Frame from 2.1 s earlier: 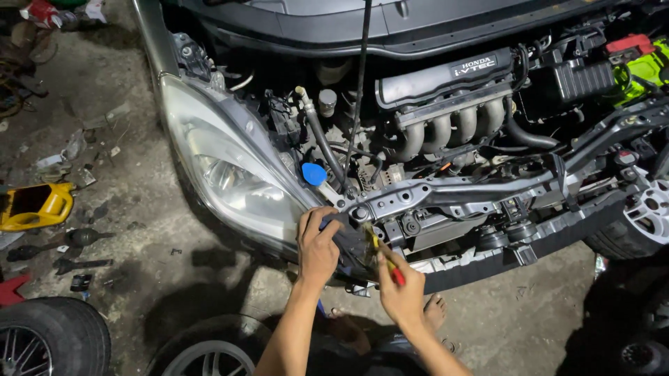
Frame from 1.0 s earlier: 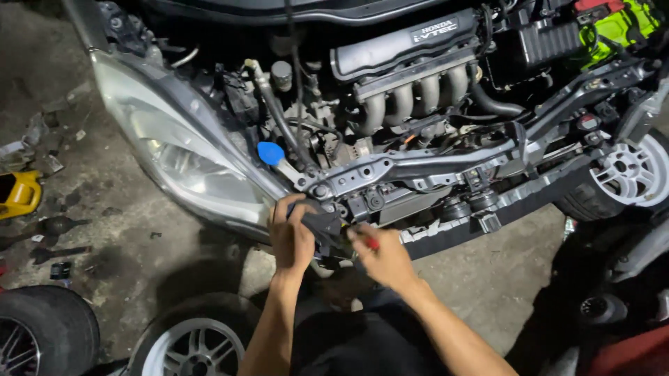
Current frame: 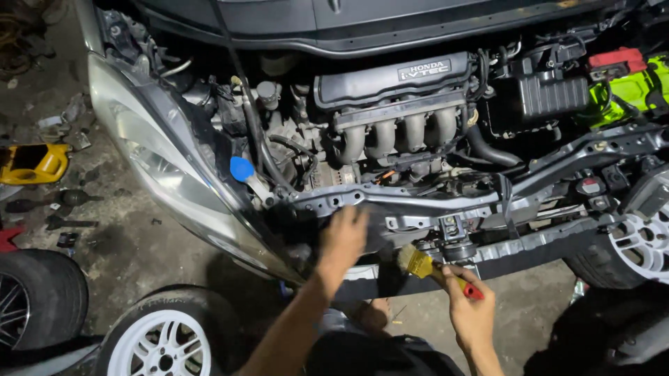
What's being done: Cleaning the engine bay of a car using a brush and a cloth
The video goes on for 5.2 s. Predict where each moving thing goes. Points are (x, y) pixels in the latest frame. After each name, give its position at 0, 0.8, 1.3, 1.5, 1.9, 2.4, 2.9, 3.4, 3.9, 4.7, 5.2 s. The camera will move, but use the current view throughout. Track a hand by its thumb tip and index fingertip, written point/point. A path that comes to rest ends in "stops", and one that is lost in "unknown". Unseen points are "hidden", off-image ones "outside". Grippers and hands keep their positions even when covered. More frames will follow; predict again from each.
yellow paintbrush with red handle tip: (437, 273) (462, 261) (481, 261) (482, 264) (476, 264) (473, 263) (465, 258) (480, 269) (478, 265) (475, 265) (481, 270)
dark grey and navy cloth: (366, 230) (412, 218) (427, 220) (369, 216) (415, 212) (397, 211) (340, 207) (326, 205) (373, 207) (350, 205) (338, 210)
left hand: (358, 218)/(361, 214) (392, 219)/(396, 212) (405, 221)/(414, 211) (362, 227)/(353, 209) (386, 214)/(392, 200) (379, 224)/(374, 203) (325, 222)/(323, 219) (318, 214)/(313, 207) (354, 219)/(353, 203) (340, 224)/(334, 208) (325, 210)/(320, 206)
right hand: (447, 270)/(441, 272) (474, 259)/(469, 263) (494, 256)/(488, 260) (493, 261)/(490, 266) (488, 259)/(485, 264) (486, 257)/(482, 267) (476, 256)/(474, 258) (492, 265)/(489, 270) (490, 261)/(487, 264) (486, 265)/(484, 265) (494, 266)/(491, 270)

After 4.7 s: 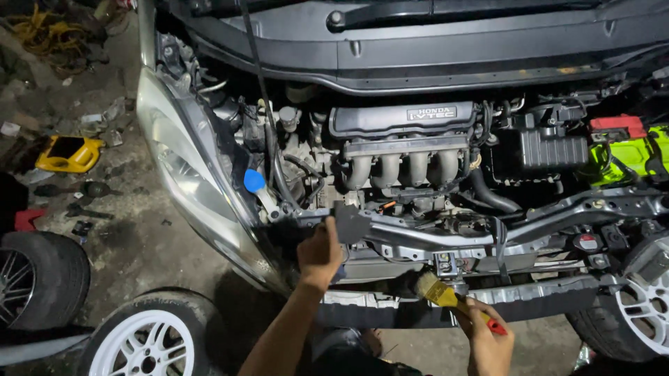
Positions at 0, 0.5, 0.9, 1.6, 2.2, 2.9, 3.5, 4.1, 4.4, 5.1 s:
yellow paintbrush with red handle tip: (460, 304) (466, 310) (449, 299) (426, 291) (363, 265) (460, 130) (436, 38) (433, 33) stops
dark grey and navy cloth: (348, 230) (335, 232) (324, 217) (329, 227) (404, 254) (430, 132) (427, 21) (453, 21) stops
left hand: (336, 246)/(333, 230) (322, 230)/(320, 226) (303, 235)/(323, 203) (329, 247)/(328, 236) (375, 243)/(383, 252) (481, 126)/(457, 131) (457, 193)/(453, 189) (453, 164)/(441, 137) (477, 138)/(480, 93) (485, 133)/(486, 99)
right hand: (470, 305)/(468, 305) (478, 307)/(475, 311) (456, 294)/(455, 298) (433, 285)/(431, 287) (379, 301)/(366, 263) (459, 147)/(472, 121) (469, 17)/outside (557, 71)/(555, 74) (500, 109)/(512, 105) (513, 96)/(515, 100)

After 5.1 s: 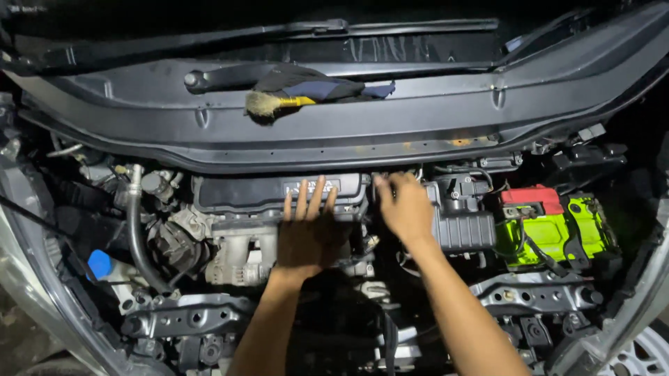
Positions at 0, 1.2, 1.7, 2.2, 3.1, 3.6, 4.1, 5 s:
left hand: (345, 225)/(337, 188) (391, 210)/(373, 205) (384, 222)/(380, 223) (371, 234)/(376, 218) (345, 256)/(351, 203) (316, 258)/(321, 228) (315, 273)/(314, 231) (355, 270)/(351, 265)
right hand: (380, 180)/(390, 181) (404, 192)/(416, 186) (391, 200)/(394, 200) (388, 201)/(387, 198) (378, 227)/(378, 226) (365, 239)/(365, 235) (368, 229)/(371, 227) (371, 244)/(378, 249)

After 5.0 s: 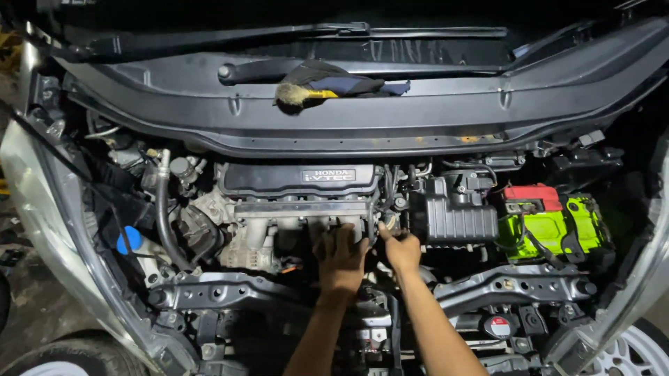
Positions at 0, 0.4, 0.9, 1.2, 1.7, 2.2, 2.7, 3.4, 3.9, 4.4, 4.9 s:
left hand: (369, 244)/(366, 240) (381, 240)/(382, 229) (396, 231)/(397, 219) (380, 216)/(351, 185) (367, 242)/(361, 188) (367, 230)/(360, 186) (381, 219)/(359, 186) (381, 219)/(357, 186) (453, 262)/(464, 248) (509, 257)/(508, 257) (567, 266)/(570, 257)
right hand: (382, 226)/(388, 232) (371, 226)/(382, 236) (396, 238)/(388, 239) (459, 175)/(461, 166) (467, 178)/(458, 160) (503, 168)/(499, 164) (505, 178)/(504, 178) (548, 233)/(553, 240) (540, 222)/(549, 214) (577, 259)/(578, 247) (635, 262)/(643, 245)

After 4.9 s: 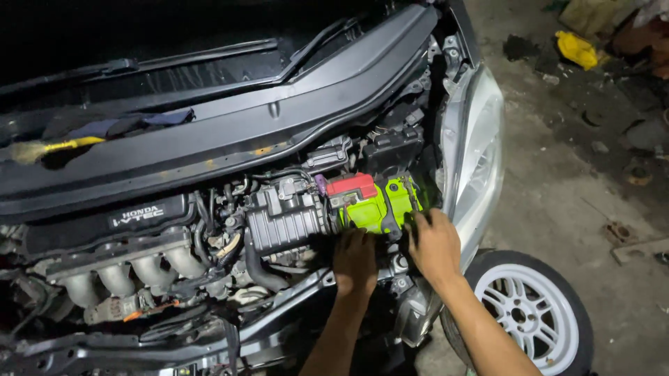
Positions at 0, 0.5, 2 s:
left hand: (368, 250)/(371, 241) (374, 256)/(372, 248) (361, 262)/(343, 263)
right hand: (414, 234)/(416, 218) (420, 200)/(419, 197) (416, 222)/(410, 208)

